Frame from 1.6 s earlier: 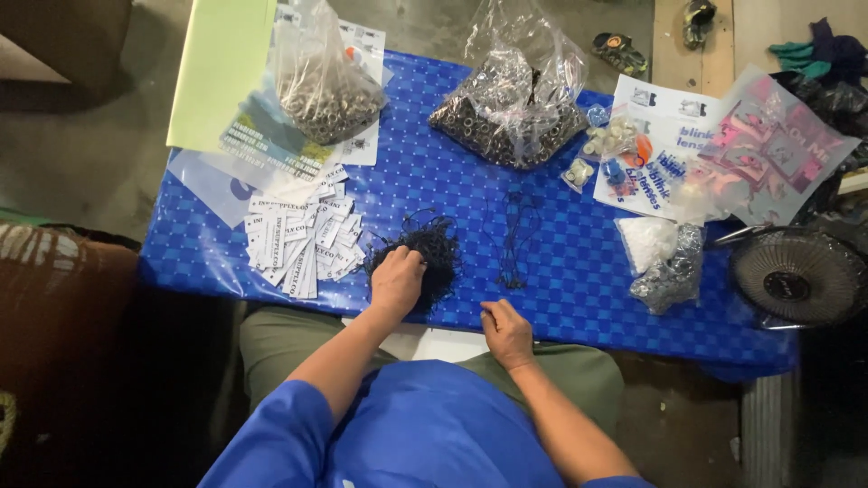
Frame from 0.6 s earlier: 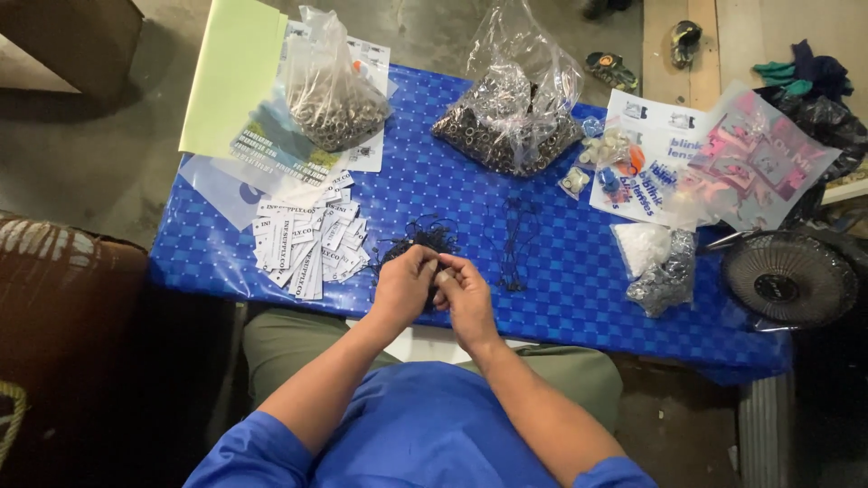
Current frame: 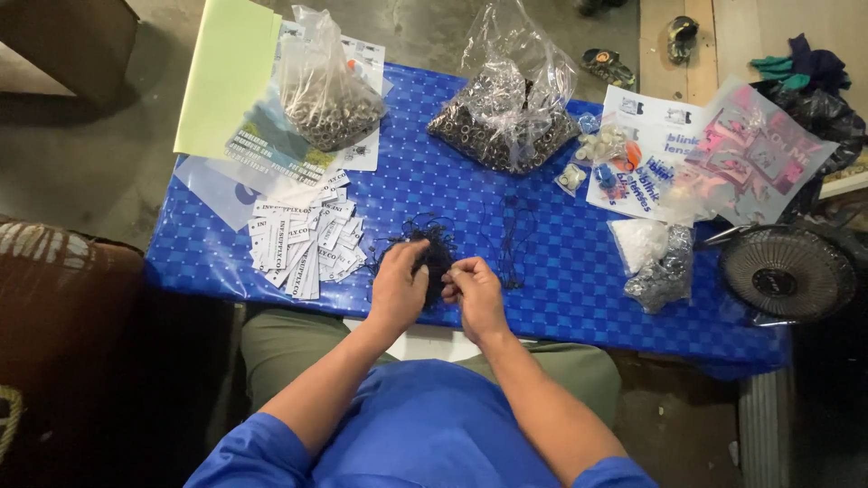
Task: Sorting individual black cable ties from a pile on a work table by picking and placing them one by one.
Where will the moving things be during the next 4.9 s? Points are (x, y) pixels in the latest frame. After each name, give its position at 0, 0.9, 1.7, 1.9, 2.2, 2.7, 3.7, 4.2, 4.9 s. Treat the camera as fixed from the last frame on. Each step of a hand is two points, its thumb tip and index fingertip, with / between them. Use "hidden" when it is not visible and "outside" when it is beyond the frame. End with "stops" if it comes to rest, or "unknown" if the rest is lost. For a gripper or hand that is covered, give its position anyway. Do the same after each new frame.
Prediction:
thin black cable tie: (442, 272) (380, 295) (453, 262) (465, 261) (498, 255) (509, 233) (506, 247) hidden hidden
left hand: (422, 268)/(426, 244) (552, 324)/(581, 291) (455, 262)/(458, 234) (458, 265)/(460, 264) (426, 269)/(429, 269) (423, 276)/(422, 274) (413, 281)/(417, 272) (413, 280)/(403, 254) (420, 307)/(417, 269)
right hand: (452, 272)/(452, 269) (380, 312)/(382, 311) (461, 263)/(454, 260) (478, 251)/(468, 247) (499, 239)/(496, 240) (513, 212)/(513, 206) (506, 280)/(506, 275) (473, 284)/(472, 276) (460, 267)/(463, 271)

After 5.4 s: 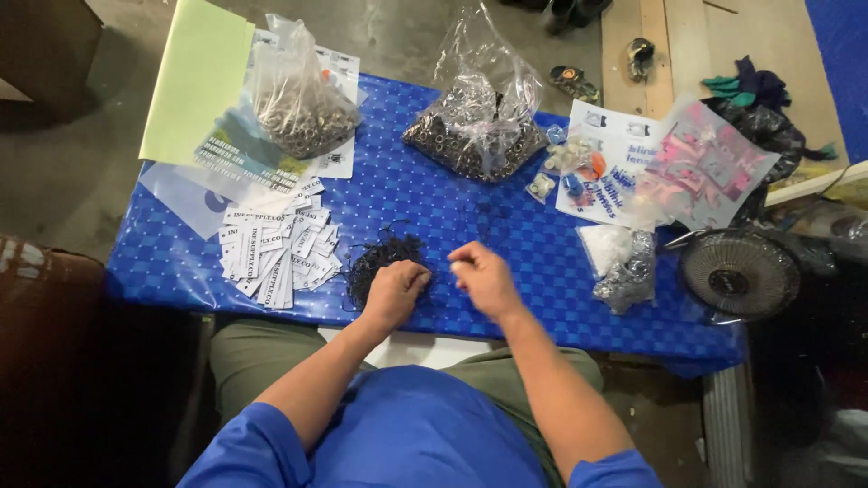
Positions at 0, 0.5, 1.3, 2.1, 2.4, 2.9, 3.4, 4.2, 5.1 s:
thin black cable tie: (441, 266) (512, 245) (492, 245) (480, 254) hidden hidden hidden hidden hidden
thin black cable tie: hidden hidden hidden hidden hidden hidden (430, 277) (438, 280) (482, 242)
left hand: (429, 277)/(429, 275) (422, 284)/(420, 282) (407, 282)/(406, 278) (388, 282)/(380, 258) (392, 300)/(391, 273) (388, 306)/(391, 275) (391, 305)/(389, 274) (430, 289)/(434, 283) (421, 289)/(419, 275)
right hand: (457, 268)/(452, 261) (519, 225)/(518, 228) (504, 248)/(507, 245) (483, 288)/(488, 285) (443, 270)/(439, 260) (434, 267)/(436, 271) (439, 288)/(440, 290) (446, 287)/(443, 279) (493, 227)/(488, 223)

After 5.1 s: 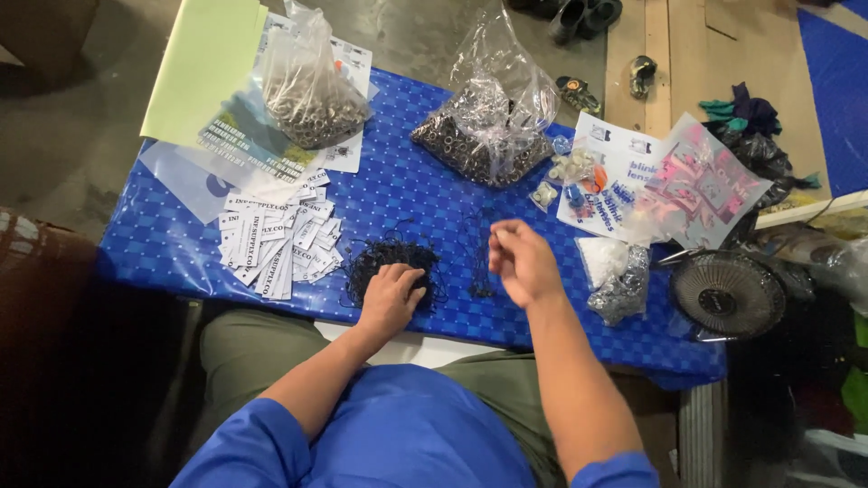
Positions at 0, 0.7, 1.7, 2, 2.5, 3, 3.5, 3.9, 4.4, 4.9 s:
thin black cable tie: hidden hidden hidden hidden (395, 277) (426, 284) (496, 263) (508, 233) (484, 258) hidden
left hand: (421, 289)/(421, 275) (385, 291)/(385, 275) (352, 263)/(347, 250) (348, 251)/(350, 248) (391, 266)/(385, 268) (429, 294)/(434, 280) (423, 300)/(423, 300) (409, 294)/(410, 277) (386, 292)/(385, 278) (403, 291)/(398, 259)
right hand: (500, 233)/(496, 228) (496, 268)/(493, 261) (493, 285)/(490, 282) (490, 314)/(486, 310) (415, 304)/(406, 280) (435, 287)/(425, 281) (510, 257)/(503, 252) (520, 215)/(518, 206) (492, 285)/(489, 280) (481, 288)/(480, 277)

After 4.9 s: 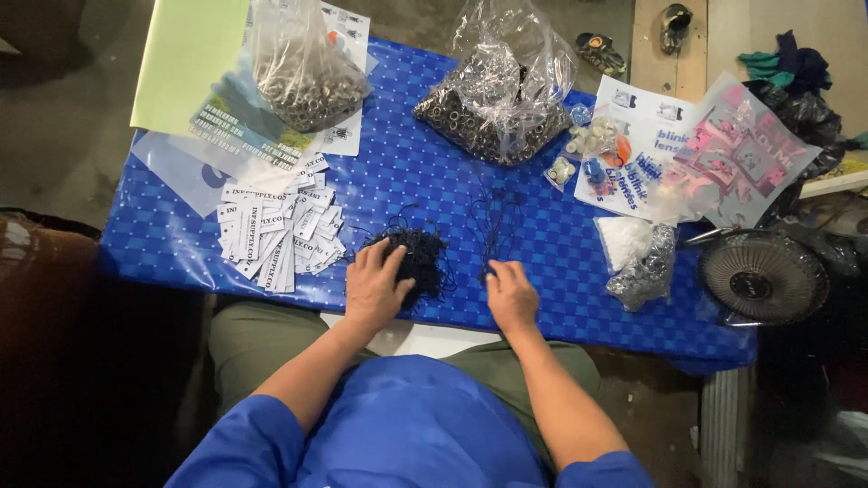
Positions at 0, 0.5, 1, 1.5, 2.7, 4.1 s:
thin black cable tie: hidden (435, 244) (439, 277) (454, 292) (468, 307) (498, 243)
left hand: (409, 282)/(402, 249) (394, 294)/(404, 263) (400, 296)/(404, 262) (442, 299)/(439, 299) (457, 303)/(454, 303) (418, 302)/(419, 287)
right hand: (492, 276)/(491, 264) (447, 248)/(442, 241) (452, 286)/(462, 290) (464, 294)/(464, 291) (477, 318)/(468, 319) (510, 264)/(508, 257)

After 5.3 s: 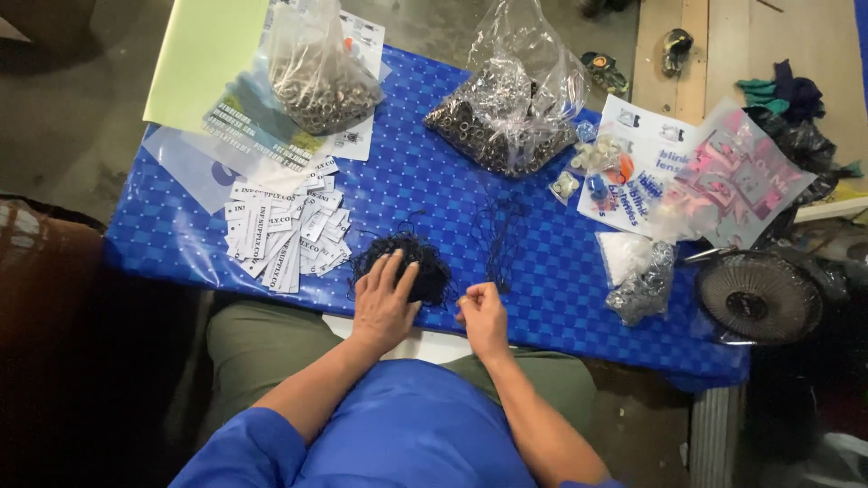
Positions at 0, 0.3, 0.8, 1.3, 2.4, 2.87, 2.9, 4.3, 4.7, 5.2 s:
thin black cable tie: (453, 291) (463, 295) (504, 255) (500, 248) hidden hidden hidden hidden hidden hidden
thin black cable tie: hidden hidden hidden hidden hidden hidden hidden (434, 272) (449, 276) (493, 281)
left hand: (416, 305)/(415, 265) (455, 303)/(456, 301) (439, 306)/(440, 286) (421, 296)/(420, 276) (393, 244)/(386, 244) (422, 269)/(422, 272) (420, 270)/(423, 274) (414, 268)/(408, 266) (443, 288)/(450, 272) (426, 281)/(419, 282)
right hand: (465, 299)/(468, 297) (477, 303)/(471, 293) (514, 249)/(511, 240) (507, 255)/(510, 248) (490, 326)/(486, 316) (317, 352)/(314, 343) (313, 359)/(310, 350) (454, 277)/(453, 273) (452, 280)/(450, 278) (505, 274)/(502, 277)

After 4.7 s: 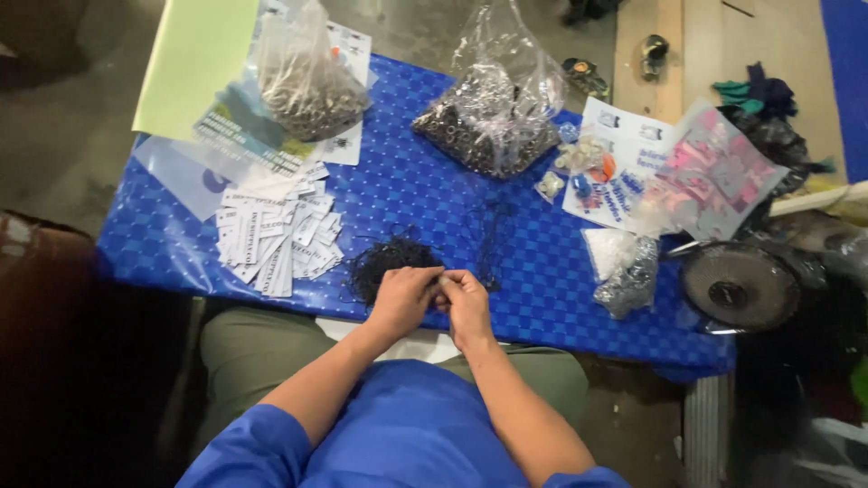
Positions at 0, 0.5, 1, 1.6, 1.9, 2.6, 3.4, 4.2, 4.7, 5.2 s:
thin black cable tie: (441, 277) (484, 279) (507, 253) (495, 248) (491, 249) hidden hidden hidden hidden hidden
thin black cable tie: hidden hidden hidden hidden hidden hidden (444, 261) (492, 242) (493, 252) (546, 212)
left hand: (435, 289)/(442, 273) (418, 282)/(412, 284) (431, 304)/(431, 292) (414, 297)/(415, 286) (412, 294)/(412, 283) (406, 298)/(407, 276) (424, 291)/(425, 254) (430, 294)/(429, 270) (399, 316)/(401, 273) (405, 319)/(404, 274)
right hand: (443, 281)/(441, 279) (494, 272)/(492, 275) (515, 239)/(513, 244) (507, 260)/(508, 257) (500, 280)/(502, 271) (448, 259)/(442, 245) (454, 267)/(452, 262) (502, 226)/(498, 218) (504, 264)/(505, 258) (555, 195)/(553, 185)

